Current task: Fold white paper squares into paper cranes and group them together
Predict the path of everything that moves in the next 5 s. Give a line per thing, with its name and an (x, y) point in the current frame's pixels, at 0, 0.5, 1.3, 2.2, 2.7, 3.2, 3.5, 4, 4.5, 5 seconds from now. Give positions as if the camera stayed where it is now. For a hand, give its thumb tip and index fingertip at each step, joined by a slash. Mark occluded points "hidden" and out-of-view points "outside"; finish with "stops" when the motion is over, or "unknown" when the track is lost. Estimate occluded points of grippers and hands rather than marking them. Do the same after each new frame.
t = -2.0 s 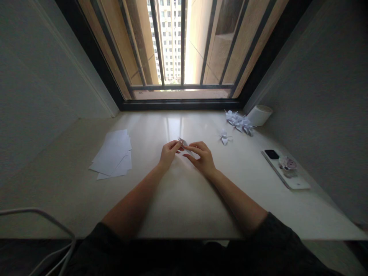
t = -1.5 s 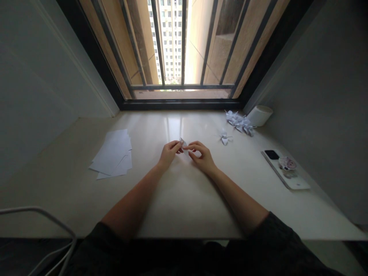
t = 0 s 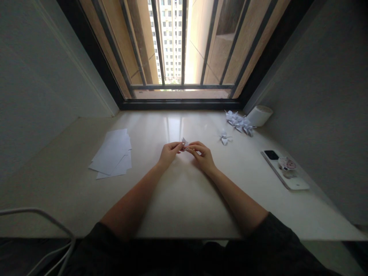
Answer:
left hand: (185, 144)/(186, 146) (186, 146)/(188, 148) (184, 144)/(185, 150) (181, 141)/(185, 141) (183, 142)/(187, 143) (192, 153)/(188, 142) (192, 154)/(188, 147) (186, 146)/(184, 142) stops
right hand: (188, 150)/(185, 148) (189, 147)/(190, 147) (186, 153)/(187, 143) (188, 151)/(188, 143) (192, 148)/(189, 145) (195, 143)/(193, 144) (194, 144)/(192, 144) (189, 148)/(189, 146) (189, 150)/(192, 143) (189, 150)/(190, 149)

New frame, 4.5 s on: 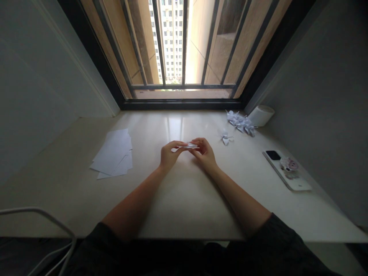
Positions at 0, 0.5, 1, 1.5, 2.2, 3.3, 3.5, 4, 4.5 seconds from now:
left hand: (188, 147)/(188, 145) (187, 148)/(186, 145) (188, 147)/(184, 139) (190, 150)/(189, 143) (193, 152)/(189, 157) (193, 155)/(188, 159) (192, 154)/(188, 157) (191, 152)/(187, 154) (189, 151)/(188, 152)

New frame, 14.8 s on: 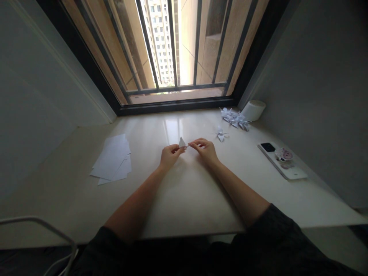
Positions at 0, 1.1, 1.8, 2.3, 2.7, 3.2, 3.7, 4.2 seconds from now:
left hand: (186, 147)/(184, 152) (187, 148)/(185, 153) (185, 147)/(184, 152) (186, 147)/(184, 152) (187, 149)/(185, 152) (180, 143)/(181, 143) (182, 145)/(182, 146) (178, 142)/(179, 144)
right hand: (190, 144)/(190, 145) (190, 144)/(190, 147) (189, 144)/(190, 145) (192, 141)/(190, 143) (187, 146)/(186, 148) (186, 147)/(186, 150) (182, 153)/(183, 152) (185, 150)/(186, 151)

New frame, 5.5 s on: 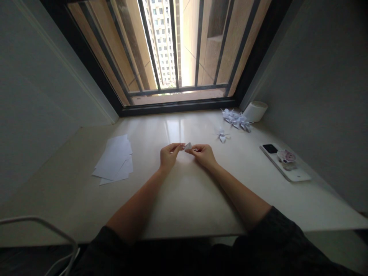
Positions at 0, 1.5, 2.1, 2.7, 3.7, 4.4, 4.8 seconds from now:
left hand: (183, 145)/(184, 144) (182, 144)/(183, 145) (186, 148)/(186, 148) (182, 145)/(183, 148) (182, 145)/(185, 147) (188, 149)/(185, 151) (182, 145)/(185, 153)
right hand: (186, 150)/(187, 151) (186, 149)/(187, 150) (187, 149)/(187, 149) (190, 145)/(189, 145) (191, 144)/(190, 146) (189, 145)/(188, 148) (188, 145)/(186, 150)

